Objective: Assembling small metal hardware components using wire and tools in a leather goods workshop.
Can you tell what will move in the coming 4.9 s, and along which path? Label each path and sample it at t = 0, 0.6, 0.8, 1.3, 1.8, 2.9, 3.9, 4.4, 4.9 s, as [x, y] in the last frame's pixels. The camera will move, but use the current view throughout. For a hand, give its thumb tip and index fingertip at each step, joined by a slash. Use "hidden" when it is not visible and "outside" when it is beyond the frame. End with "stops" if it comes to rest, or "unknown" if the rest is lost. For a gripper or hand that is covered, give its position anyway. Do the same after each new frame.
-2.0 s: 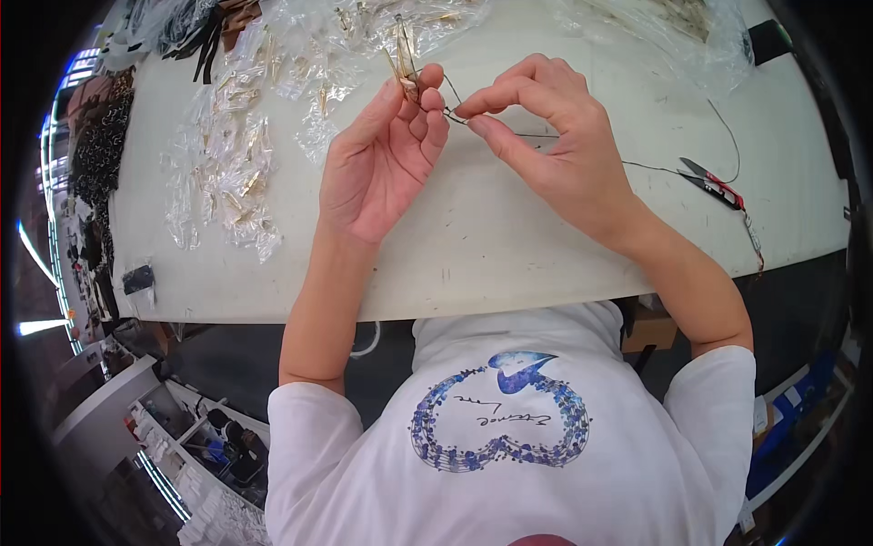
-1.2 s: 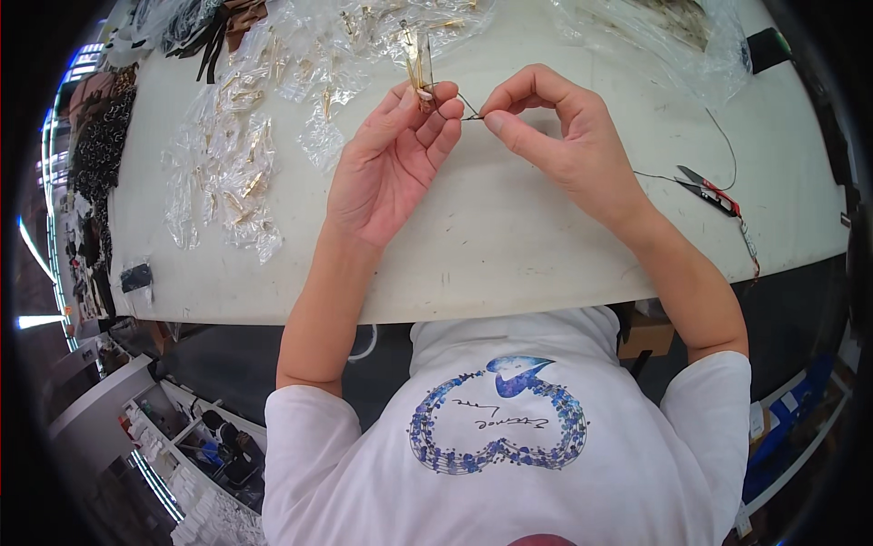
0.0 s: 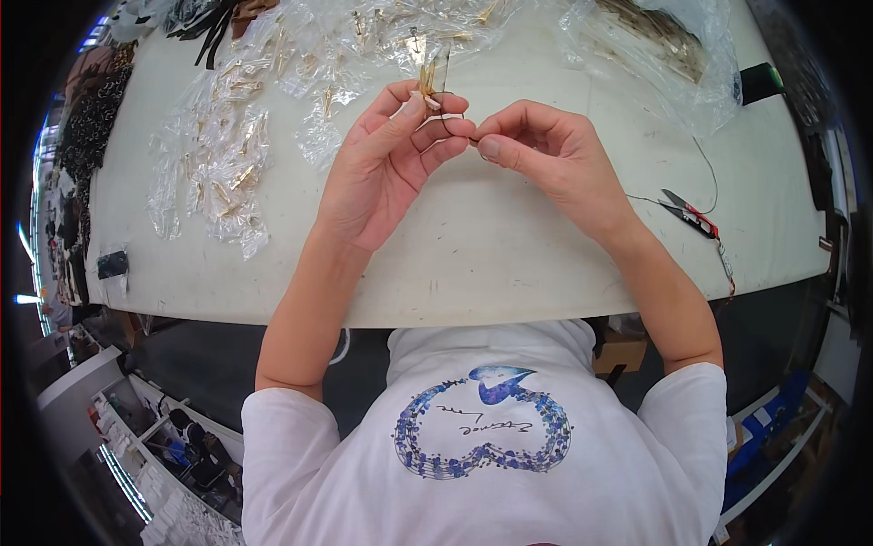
long black thread: [472, 139] [473, 155] [471, 148] [487, 144] [478, 167] [491, 166] [487, 140] [489, 136] [493, 165]
right hand: [485, 150]/[477, 145] [489, 146]/[474, 150] [486, 152]/[474, 144] [493, 141]/[488, 140] [494, 176]/[490, 181] [482, 145]/[479, 142] [498, 152]/[499, 143] [506, 145]/[511, 136] [498, 148]/[486, 138]

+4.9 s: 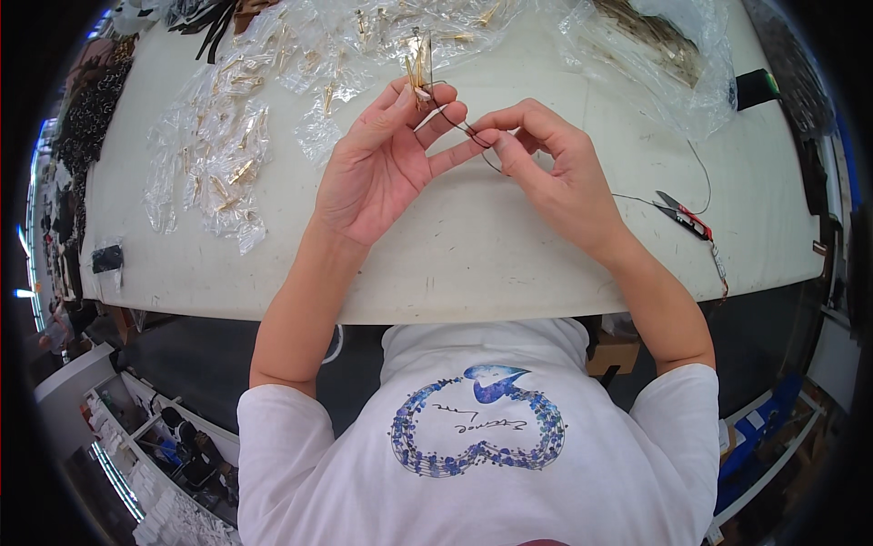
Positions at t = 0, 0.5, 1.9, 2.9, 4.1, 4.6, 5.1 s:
gold metal hardware piece: [419, 79] [422, 82] [405, 79] [436, 92] [376, 71] [288, 58] [247, 69]
long black thread: [491, 162] [510, 170] [518, 171] [500, 169] [452, 131] [499, 133] [556, 90]
left hand: [394, 95]/[426, 87] [398, 98]/[431, 88] [389, 94]/[415, 84] [414, 98]/[432, 92] [360, 86]/[380, 71] [280, 75]/[290, 65] [239, 84]/[249, 76]
right hand: [496, 146]/[484, 137] [493, 133]/[471, 125] [504, 124]/[500, 120] [494, 143]/[493, 144] [478, 148]/[485, 138] [643, 249]/[645, 252] [785, 231]/[772, 239]

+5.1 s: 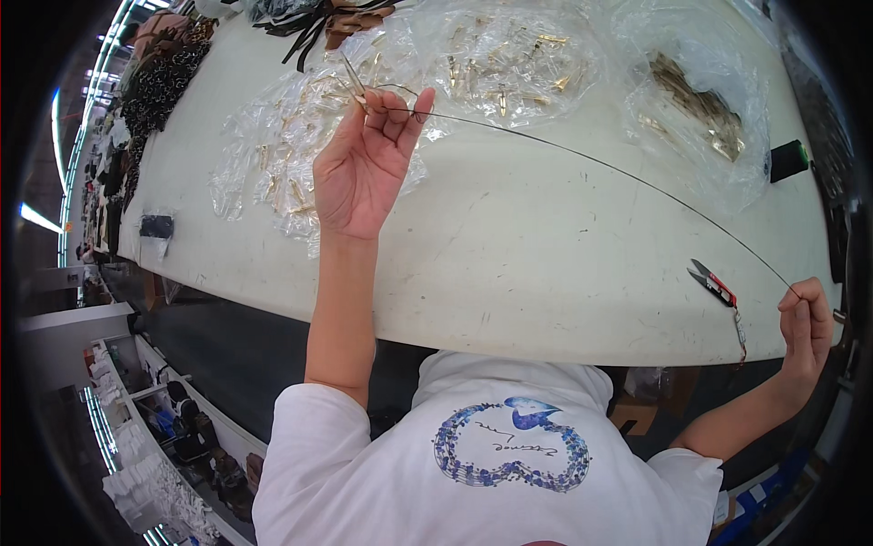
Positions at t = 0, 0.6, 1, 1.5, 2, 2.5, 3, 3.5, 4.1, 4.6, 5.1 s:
gold metal hardware piece: [359, 93] [410, 99] [427, 102] [450, 123] [457, 129] [461, 129] [484, 157] [492, 154] [496, 146] [499, 146] [504, 147]
long black thread: [621, 171] [603, 177] [616, 160] [605, 196] [535, 183] [542, 186] [581, 213] stops
left hand: [348, 104]/[362, 101] [390, 115]/[409, 103] [411, 114]/[422, 100] [436, 130]/[469, 118] [445, 137]/[477, 126] [450, 134]/[480, 120] [472, 159]/[497, 142] [480, 151]/[506, 142] [479, 143]/[511, 138] [482, 146]/[512, 142] [485, 144]/[519, 147]
right hand: [798, 298]/[786, 305] [743, 245]/[733, 255] [754, 250]/[745, 263] [686, 202]/[676, 148] [545, 199]/[535, 220] [555, 204]/[551, 205] [562, 198]/[553, 183] [556, 199]/[561, 193] [558, 199]/[565, 196] [558, 196]/[559, 189] [553, 196]/[552, 189]

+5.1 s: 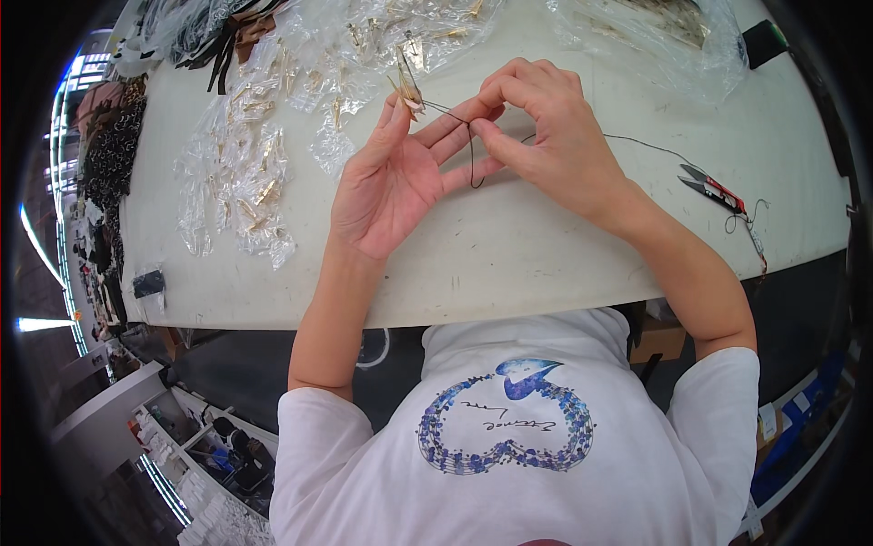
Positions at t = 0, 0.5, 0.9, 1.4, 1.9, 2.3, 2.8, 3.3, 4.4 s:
gold metal hardware piece: [409, 96] [409, 93] [418, 95] [450, 108] [389, 99] [412, 98] [409, 93] [400, 90] [394, 92]
long black thread: [527, 138] [490, 165] [474, 173] [489, 167] [516, 132] [518, 132] [489, 148] [492, 156] [470, 159]
left hand: [389, 100]/[425, 89] [394, 103]/[406, 94] [401, 105]/[431, 90] [431, 119]/[437, 102] [375, 104]/[398, 82] [393, 104]/[416, 81] [392, 108]/[405, 89] [386, 102]/[396, 93] [377, 109]/[400, 84]
right hand: [488, 131]/[486, 123] [494, 121]/[496, 113] [483, 118]/[478, 111] [479, 125]/[473, 135] [481, 123]/[474, 113] [485, 125]/[481, 118] [493, 111]/[495, 116] [490, 118]/[485, 118] [476, 125]/[471, 139]

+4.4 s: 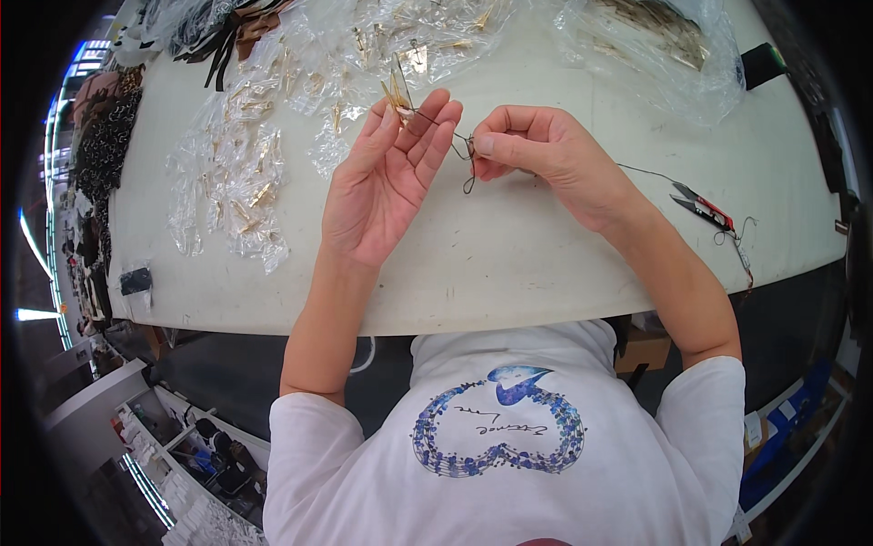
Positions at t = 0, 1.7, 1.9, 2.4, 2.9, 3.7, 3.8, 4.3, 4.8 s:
long black thread: [471, 172] [471, 112] [472, 111] [506, 201] [491, 206] stops
left hand: [381, 117]/[405, 94] [381, 115]/[394, 106] [378, 116]/[393, 105] [369, 118]/[382, 102] [394, 117]/[410, 107] stops
right hand: [479, 140]/[472, 153] [506, 116]/[482, 135] [504, 117]/[479, 135] [491, 147]/[477, 151] [482, 153]/[477, 150] [482, 145]/[469, 141] [481, 148]/[471, 147] [481, 146]/[475, 145] [483, 153]/[479, 153]

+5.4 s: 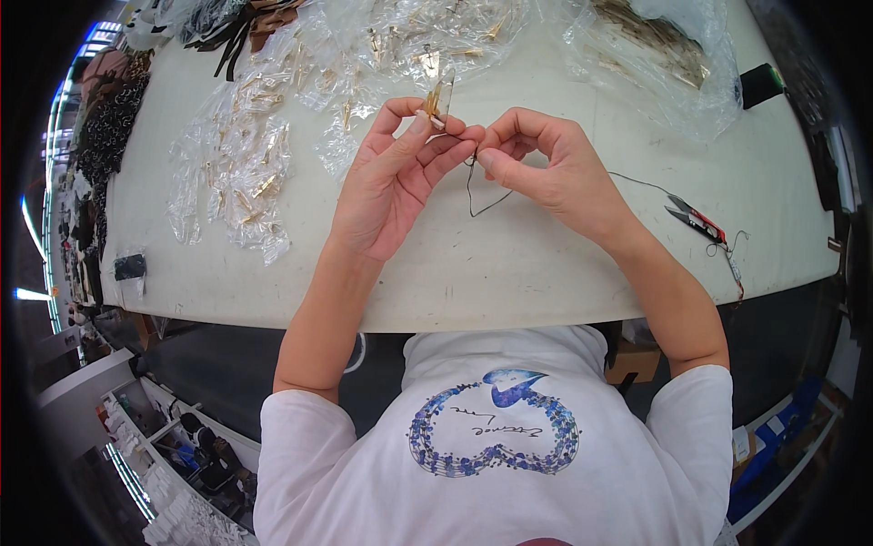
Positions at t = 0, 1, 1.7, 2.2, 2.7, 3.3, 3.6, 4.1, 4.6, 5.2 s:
gold metal hardware piece: [432, 108] [427, 105] [426, 109] [419, 105] [412, 102] [403, 99] [406, 99] [422, 103] [426, 104] [414, 101]
long black thread: [484, 209] [486, 209] [490, 205] [525, 178] [510, 201] [515, 194] [515, 195] [469, 151] [514, 148] [519, 184]
left hand: [414, 120]/[428, 108] [409, 120]/[425, 104] [406, 119]/[419, 106] [401, 117]/[417, 106] [393, 116]/[408, 102] [384, 114]/[392, 95] [384, 114]/[396, 95] [407, 120]/[422, 97] [413, 113]/[424, 102] [398, 115]/[410, 101]
right hand: [485, 159]/[483, 157] [488, 151]/[484, 152] [489, 162]/[486, 159] [481, 158]/[481, 143] [483, 155]/[470, 154] [487, 150]/[477, 150] [483, 156]/[478, 155] [495, 148]/[494, 142] [492, 155]/[491, 153] [493, 145]/[491, 151]

